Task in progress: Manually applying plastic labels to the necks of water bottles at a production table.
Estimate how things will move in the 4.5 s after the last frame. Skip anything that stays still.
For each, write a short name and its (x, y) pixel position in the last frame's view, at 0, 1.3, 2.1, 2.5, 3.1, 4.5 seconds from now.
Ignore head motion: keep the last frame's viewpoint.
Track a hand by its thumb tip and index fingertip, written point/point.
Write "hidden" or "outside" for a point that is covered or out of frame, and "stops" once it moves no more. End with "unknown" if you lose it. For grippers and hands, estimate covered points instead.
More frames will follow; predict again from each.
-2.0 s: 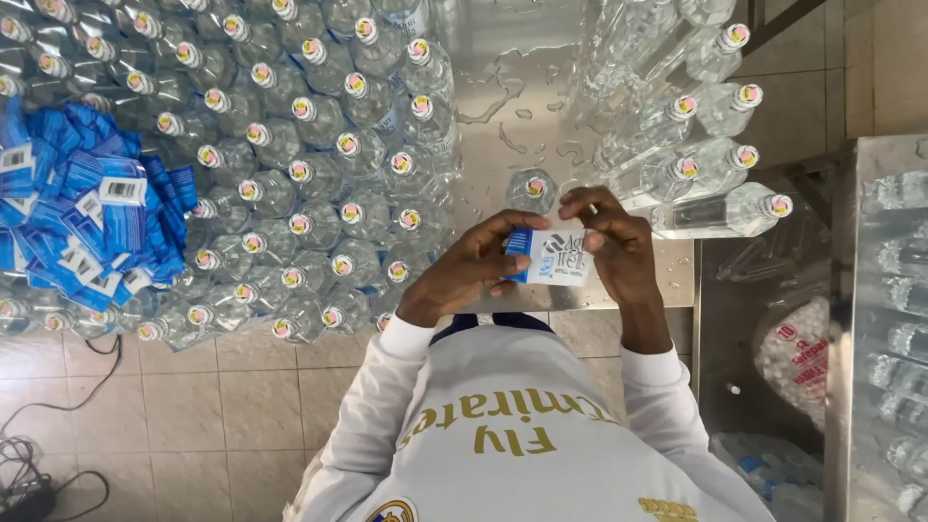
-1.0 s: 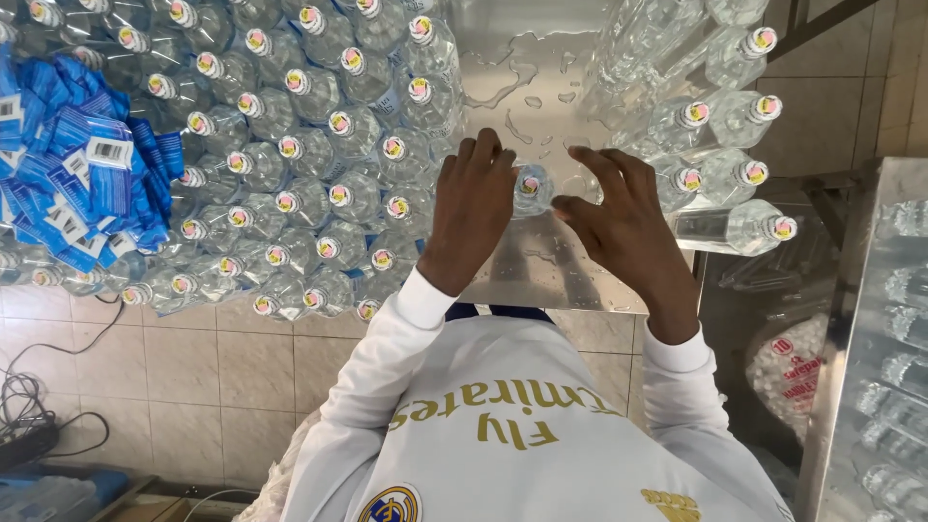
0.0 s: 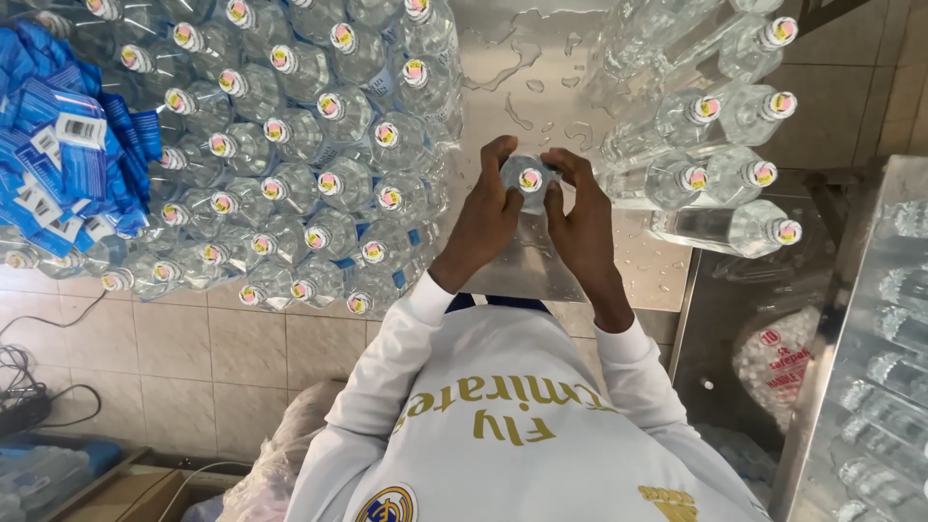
clear capped water bottle: (526, 183) (521, 184) (524, 164) outside hidden hidden
blue and white sleeve label: (525, 178) hidden hidden outside hidden hidden
clear capped water bottle: (657, 181) (657, 181) (657, 181) (657, 181) (657, 181) (524, 224)
left hand: (512, 189)/(513, 141) (479, 189)/(492, 162) (475, 192)/(474, 178) (450, 331)/(468, 310) (222, 308)/(246, 294) (61, 187)/(65, 184)
right hand: (554, 180)/(553, 149) (548, 205)/(565, 158) (498, 183)/(552, 155) (488, 19)/outside (499, 66)/(515, 36) (531, 221)/(560, 203)

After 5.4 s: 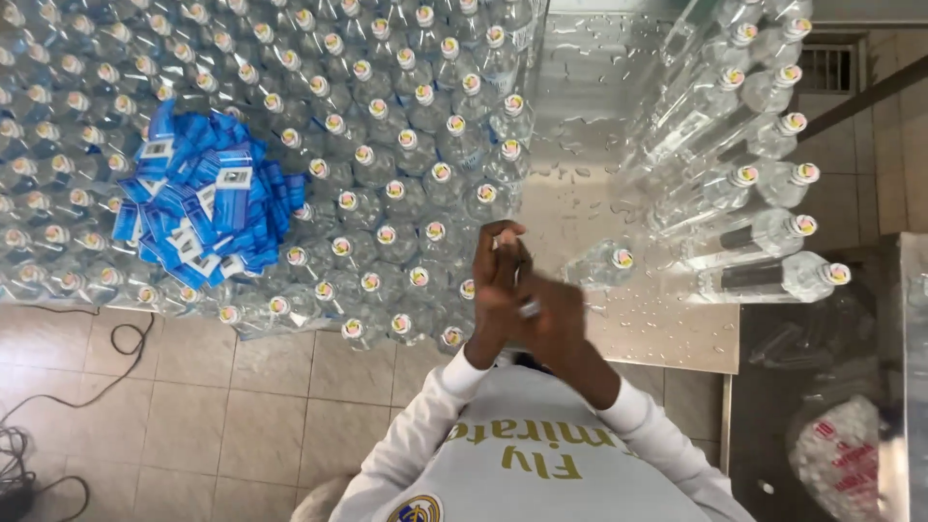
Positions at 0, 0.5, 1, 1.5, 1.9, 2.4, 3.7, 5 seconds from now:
clear capped water bottle: (599, 267) (599, 267) (599, 267) (599, 267) (599, 267) (599, 267) (623, 257) (615, 259)
blue and white sleeve label: (525, 304) (573, 294) (586, 289) (603, 304) (650, 337) (633, 251) (624, 256) hidden
left hand: (497, 236)/(519, 229) (569, 256)/(557, 303) (591, 280)/(580, 271) (595, 275)/(599, 275) (613, 291)/(626, 344) (609, 248)/(615, 239) (604, 256)/(613, 218) (591, 257)/(596, 234)
right hand: (493, 300)/(515, 303) (573, 247)/(600, 285) (626, 249)/(623, 252) (619, 294)/(621, 289) (657, 304)/(665, 301) (642, 277)/(644, 277) (645, 252)/(638, 240) (647, 264)/(645, 238)

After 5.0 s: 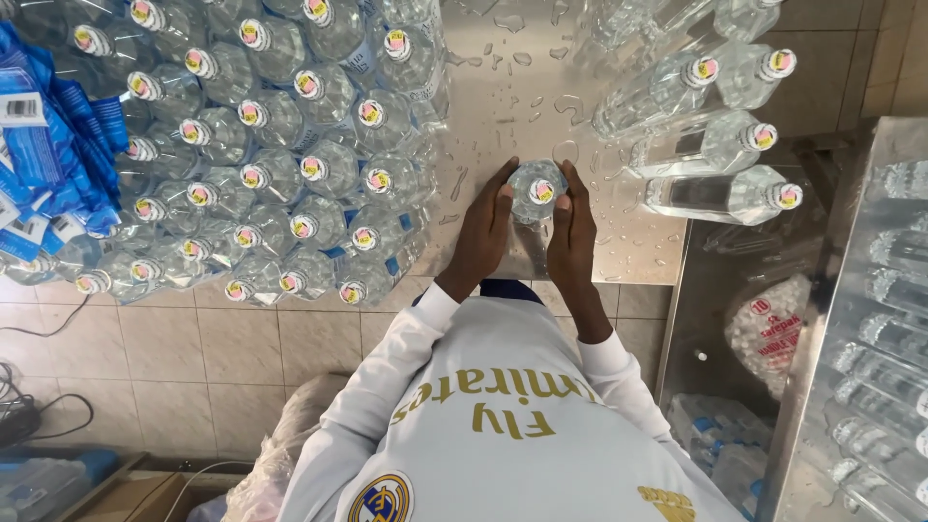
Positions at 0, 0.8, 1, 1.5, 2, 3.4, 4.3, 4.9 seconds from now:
clear capped water bottle: (534, 193) (532, 192) (531, 191) (531, 192) (524, 136) hidden hidden hidden
clear capped water bottle: (654, 94) (654, 94) (654, 94) (654, 94) (654, 94) hidden (507, 224) (551, 203)
blue and white sleeve label: hidden hidden hidden hidden hidden outside outside (477, 258)
left hand: (504, 192)/(514, 160) (500, 200)/(511, 163) (494, 202)/(502, 166) (493, 192)/(501, 190) (482, 210)/(483, 199) (38, 198)/outside (28, 213)/(18, 217) (435, 222)/(455, 231)
right hand: (567, 200)/(570, 165) (554, 217)/(571, 172) (554, 219)/(573, 174) (506, 222)/(575, 160) (494, 163)/(549, 124) unknown

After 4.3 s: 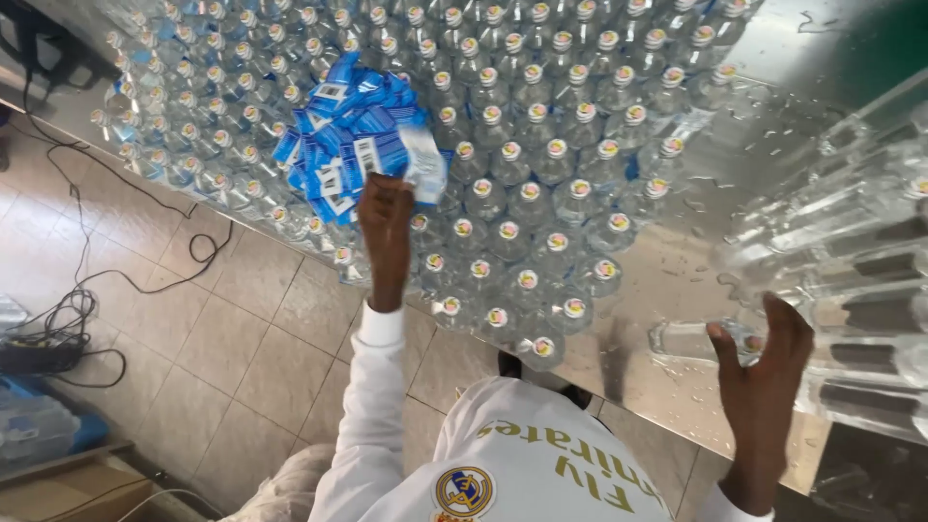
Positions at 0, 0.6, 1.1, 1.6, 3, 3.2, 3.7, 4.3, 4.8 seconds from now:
clear capped water bottle: (702, 344) (746, 343) stops
blue and white sleeve label: (422, 162) (708, 351) (729, 357) (749, 362) (769, 406) (783, 385) (791, 355) (782, 342) (769, 334)
left hand: (411, 192)/(408, 191) (681, 309)/(693, 323) (683, 363)/(718, 342) (742, 369)/(728, 355) (750, 367)/(757, 361) (802, 353)/(781, 359) (789, 344)/(774, 333) (750, 316)/(761, 320) (743, 331)/(761, 307)
right hand: (708, 335)/(764, 296) (692, 335)/(710, 344) (680, 380)/(687, 394) (787, 341)/(771, 361) (796, 395)/(785, 404) (783, 397)/(788, 393) (772, 374)/(776, 367) (767, 376)/(773, 376) (754, 377)/(755, 358)

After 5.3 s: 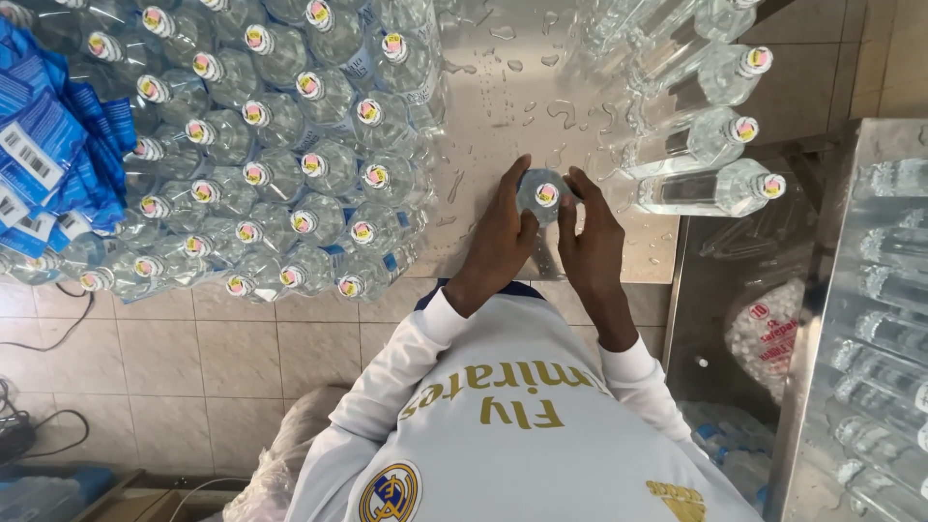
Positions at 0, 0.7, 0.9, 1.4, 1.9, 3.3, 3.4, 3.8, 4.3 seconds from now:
clear capped water bottle: (541, 196) (539, 195) (538, 194) (534, 196) (522, 162) hidden hidden hidden hidden
clear capped water bottle: (710, 190) (710, 190) (710, 190) (710, 190) (710, 190) (702, 190) (685, 198) (536, 198) (528, 178)
blue and white sleeve label: hidden hidden hidden hidden hidden hidden hidden (25, 145) (3, 156)
left hand: (525, 211)/(526, 156) (511, 195)/(518, 164) (505, 196)/(516, 166) (499, 202)/(506, 188) (479, 183)/(478, 173) (53, 225)/(29, 202) (28, 209)/outside (49, 181)/(40, 157) (28, 177)/(21, 188)
right hand: (570, 199)/(576, 170) (563, 213)/(577, 178) (563, 215)/(574, 180) (532, 232)/(580, 180) (497, 184)/(545, 150) (696, 199)/(757, 233) (678, 201)/(700, 257) (507, 214)/(554, 178) (475, 221)/(525, 163)

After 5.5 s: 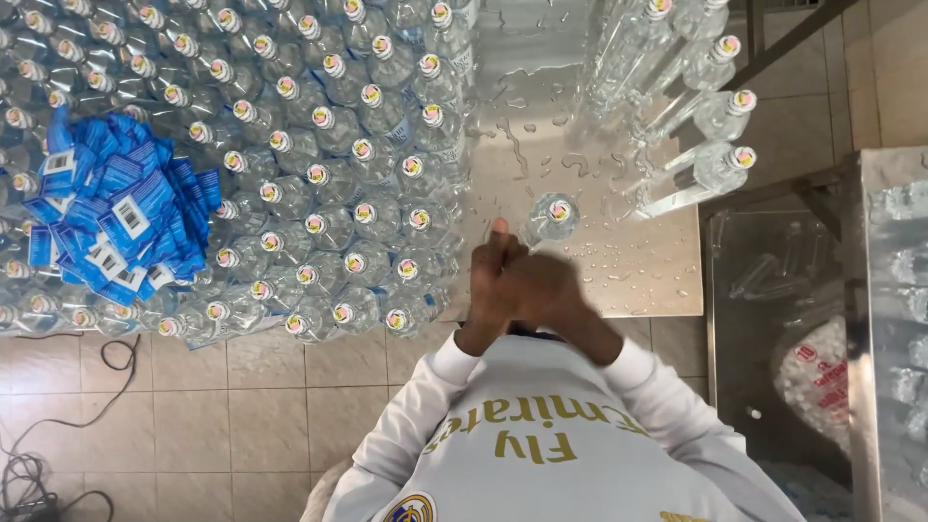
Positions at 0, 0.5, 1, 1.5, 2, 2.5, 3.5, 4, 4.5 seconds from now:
blue and white sleeve label: hidden (543, 268) (564, 271) (576, 290) (565, 255) (562, 212) (558, 206) (553, 202) hidden
left hand: (495, 233)/(516, 268) (501, 229)/(530, 259) (558, 267)/(545, 260) (547, 269)/(551, 272) (541, 219)/(549, 244) (561, 198)/(542, 216) (541, 215)/(543, 178) (536, 212)/(538, 183) (535, 230)/(533, 191)
right hand: (491, 281)/(512, 293) (561, 234)/(578, 268) (564, 282)/(573, 253) (604, 274)/(604, 277) (587, 256)/(589, 249) (569, 243)/(583, 236) (587, 215)/(584, 192) (578, 202)/(569, 184) (579, 216)/(574, 190)

